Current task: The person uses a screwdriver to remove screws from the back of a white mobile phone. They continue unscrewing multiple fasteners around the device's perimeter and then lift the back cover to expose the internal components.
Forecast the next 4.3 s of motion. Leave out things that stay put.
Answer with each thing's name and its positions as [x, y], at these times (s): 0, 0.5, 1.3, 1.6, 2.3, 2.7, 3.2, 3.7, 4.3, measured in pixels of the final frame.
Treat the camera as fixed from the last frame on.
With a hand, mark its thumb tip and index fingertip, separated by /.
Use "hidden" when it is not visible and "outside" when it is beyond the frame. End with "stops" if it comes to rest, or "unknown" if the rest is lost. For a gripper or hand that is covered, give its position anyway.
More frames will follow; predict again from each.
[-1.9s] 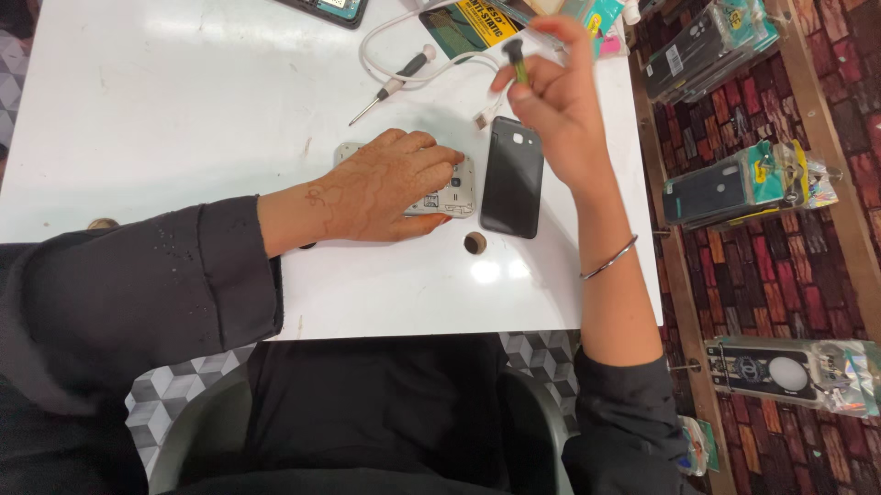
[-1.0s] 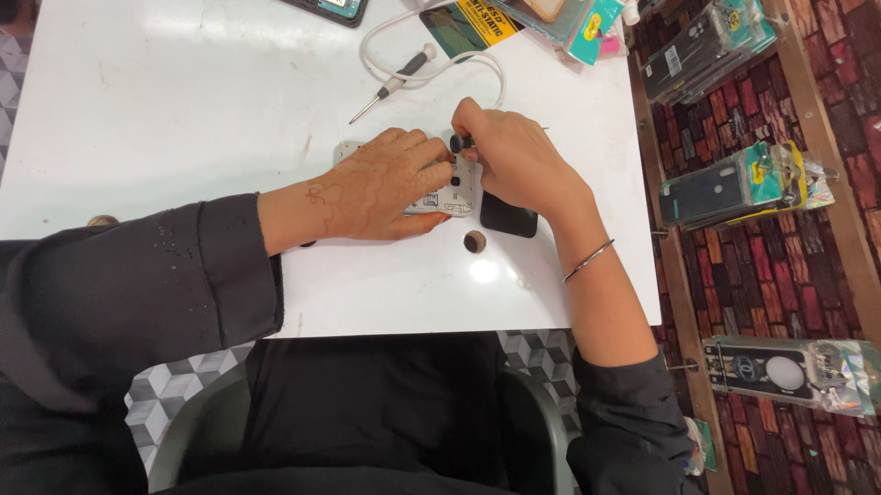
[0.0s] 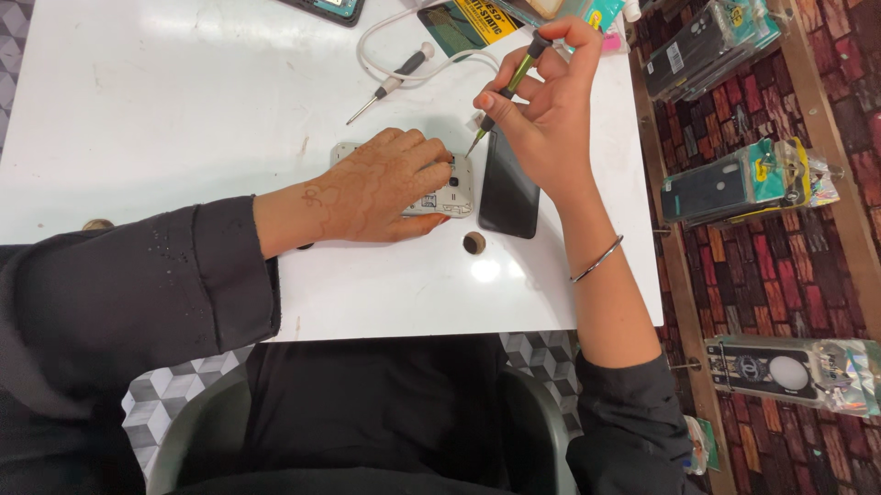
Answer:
green and black screwdriver: [507, 94] [499, 94] [490, 93] [489, 96] [494, 132] [492, 133] [514, 140] [526, 101] [481, 109]
right hand: [483, 98]/[542, 43] [476, 107]/[527, 51] [494, 110]/[524, 41] [471, 116]/[517, 36] [485, 153]/[466, 101] [468, 160]/[464, 113] [499, 155]/[504, 112] [521, 115]/[544, 19] [468, 118]/[499, 52]

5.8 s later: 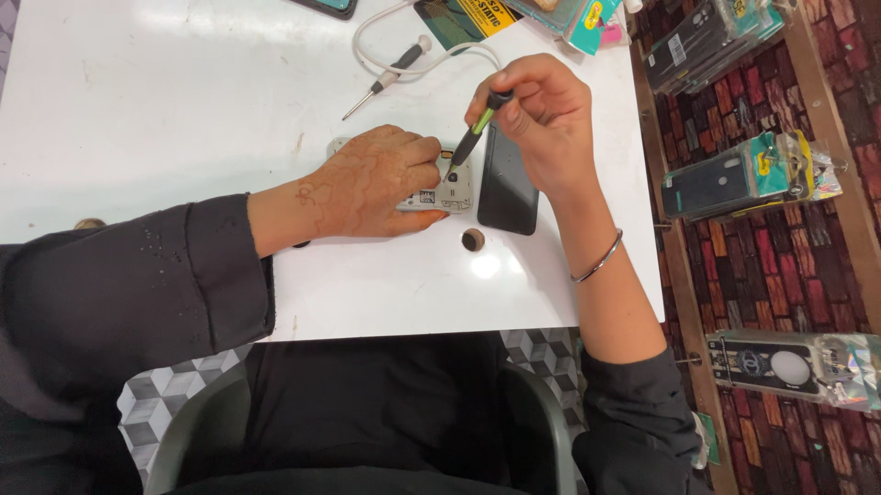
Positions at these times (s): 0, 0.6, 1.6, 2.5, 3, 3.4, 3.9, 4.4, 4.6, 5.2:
green and black screwdriver: [476, 132] [472, 122] [459, 121] [461, 120] [465, 116] [467, 120] [473, 135] [466, 121] stops
right hand: [502, 111]/[498, 87] [475, 115]/[505, 72] [446, 152]/[480, 84] [449, 144]/[477, 74] [457, 135]/[487, 69] [465, 130]/[497, 69] [469, 144]/[502, 95] [447, 143]/[484, 71] stops

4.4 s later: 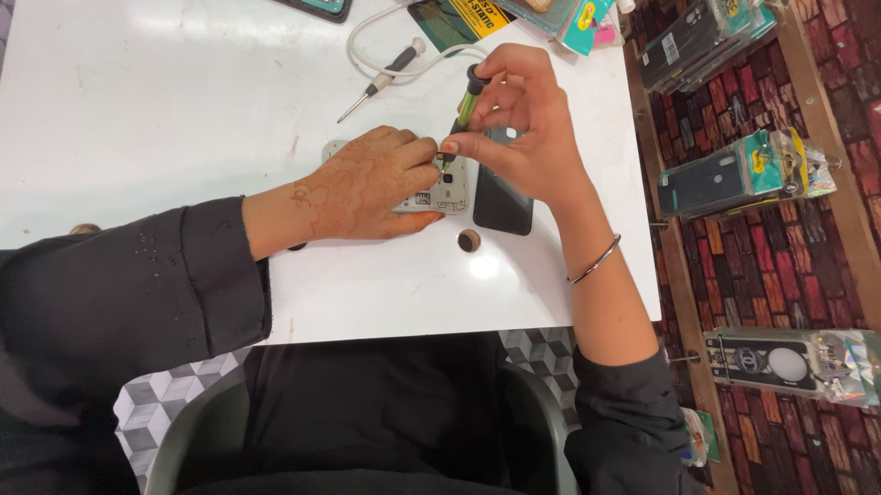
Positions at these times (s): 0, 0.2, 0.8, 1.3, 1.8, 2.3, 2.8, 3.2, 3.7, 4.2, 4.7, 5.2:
green and black screwdriver: [461, 121] [460, 122] [461, 119] [461, 119] [456, 127] [455, 123] [460, 117] [456, 119] [458, 117] [455, 120] [464, 118] [492, 132]
right hand: [442, 143]/[478, 71] [450, 140]/[480, 74] [447, 140]/[482, 69] [441, 144]/[482, 63] [447, 166]/[480, 83] [448, 159]/[478, 78] [451, 144]/[481, 68] [444, 146]/[470, 66] [450, 133]/[471, 59] [454, 138]/[476, 71] [467, 122]/[492, 72] [464, 166]/[460, 88]

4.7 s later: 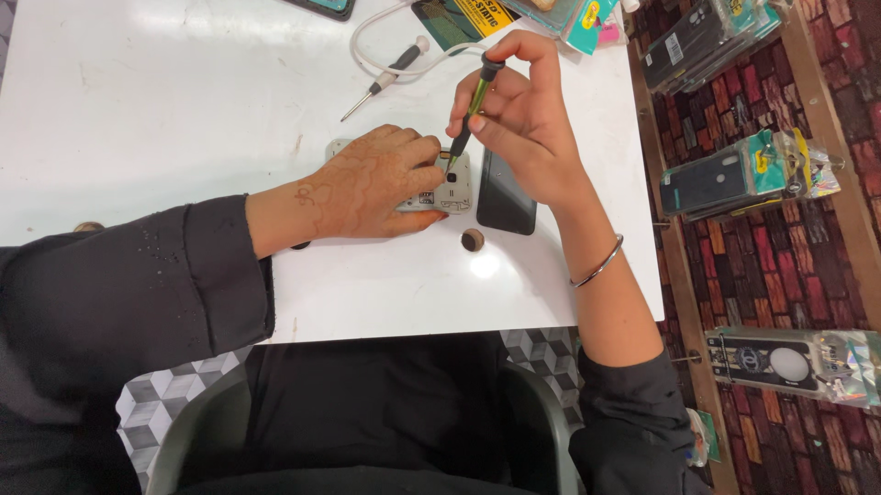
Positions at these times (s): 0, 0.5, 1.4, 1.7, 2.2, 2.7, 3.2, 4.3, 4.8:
green and black screwdriver: [469, 118] [497, 132] [423, 157] [445, 128] [524, 79] [476, 104] [470, 104] [471, 97] [494, 99]
white mobile phone: [399, 175] [400, 175] [404, 175] [403, 175] [402, 178] [397, 181] [377, 187] [391, 185] [399, 182]
left hand: [437, 222]/[429, 190] [436, 224]/[429, 189] [437, 210]/[373, 188] [438, 208]/[416, 185] [436, 227]/[435, 187] [433, 224]/[433, 193] [426, 236]/[427, 198] [449, 230]/[428, 202] [446, 227]/[430, 199]
right hand: [472, 122]/[498, 72] [468, 166]/[465, 88] [460, 194]/[444, 155] [465, 153]/[454, 119] [495, 92]/[569, 18] [446, 125]/[505, 52] [458, 130]/[508, 35] [453, 133]/[498, 22] [468, 121]/[529, 36]

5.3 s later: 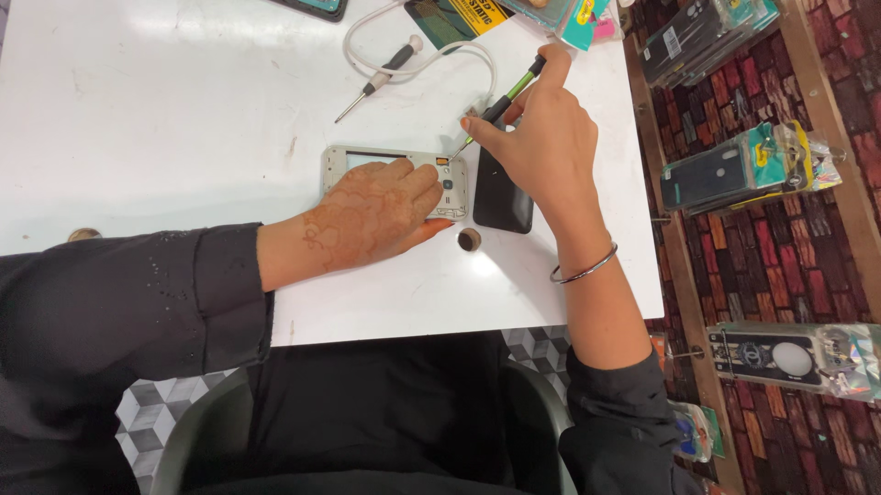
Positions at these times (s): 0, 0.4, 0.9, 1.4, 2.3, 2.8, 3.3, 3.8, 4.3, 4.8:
green and black screwdriver: [497, 109] [497, 105] [503, 86] [504, 77] [508, 83] [491, 90] [482, 97] [481, 96] [505, 81] [501, 82]
white mobile phone: [395, 183] [395, 183] [396, 175] [393, 169] stops
left hand: [443, 230]/[423, 206] [445, 233]/[437, 196] [440, 237]/[431, 189] [437, 215]/[428, 184] [438, 213]/[432, 168] [439, 209]/[437, 141] [435, 207]/[435, 140] [437, 208]/[435, 138] [437, 209]/[435, 146] [436, 207]/[433, 139]
right hand: [467, 127]/[544, 56] [468, 123]/[542, 40] [483, 96]/[554, 23] [487, 85]/[560, 16] [488, 89]/[561, 23] [472, 104]/[534, 27] [466, 113]/[524, 33] [464, 111]/[522, 32] [482, 86]/[557, 20] [481, 88]/[554, 19]

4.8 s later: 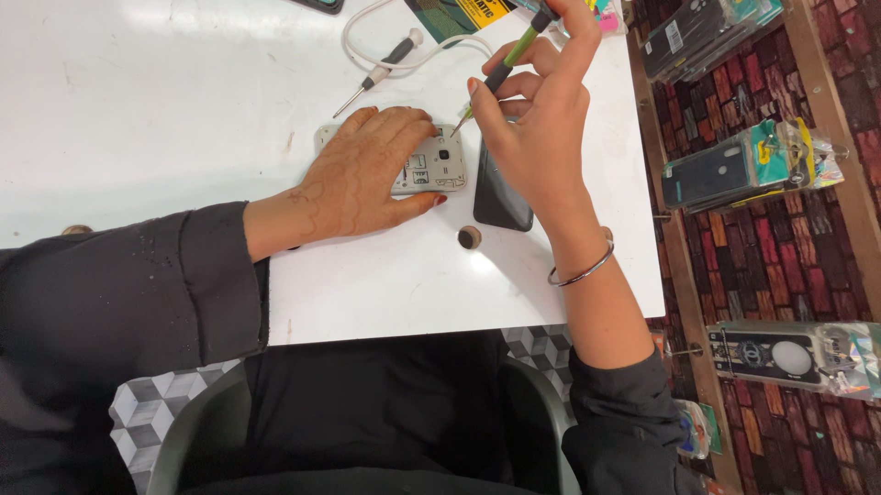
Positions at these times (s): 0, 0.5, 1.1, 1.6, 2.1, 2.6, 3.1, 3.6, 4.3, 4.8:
green and black screwdriver: [500, 74] [498, 77] [497, 77] [471, 97] [460, 102] [458, 100] [450, 98] [447, 100] [463, 99] [468, 98]
right hand: [480, 81]/[552, 10] [477, 84]/[549, 11] [477, 83]/[550, 5] [451, 106]/[507, 33] [441, 110]/[490, 37] [440, 110]/[491, 35] [428, 113]/[468, 22] [448, 112]/[471, 42] [440, 105]/[497, 39] [475, 97]/[514, 35]

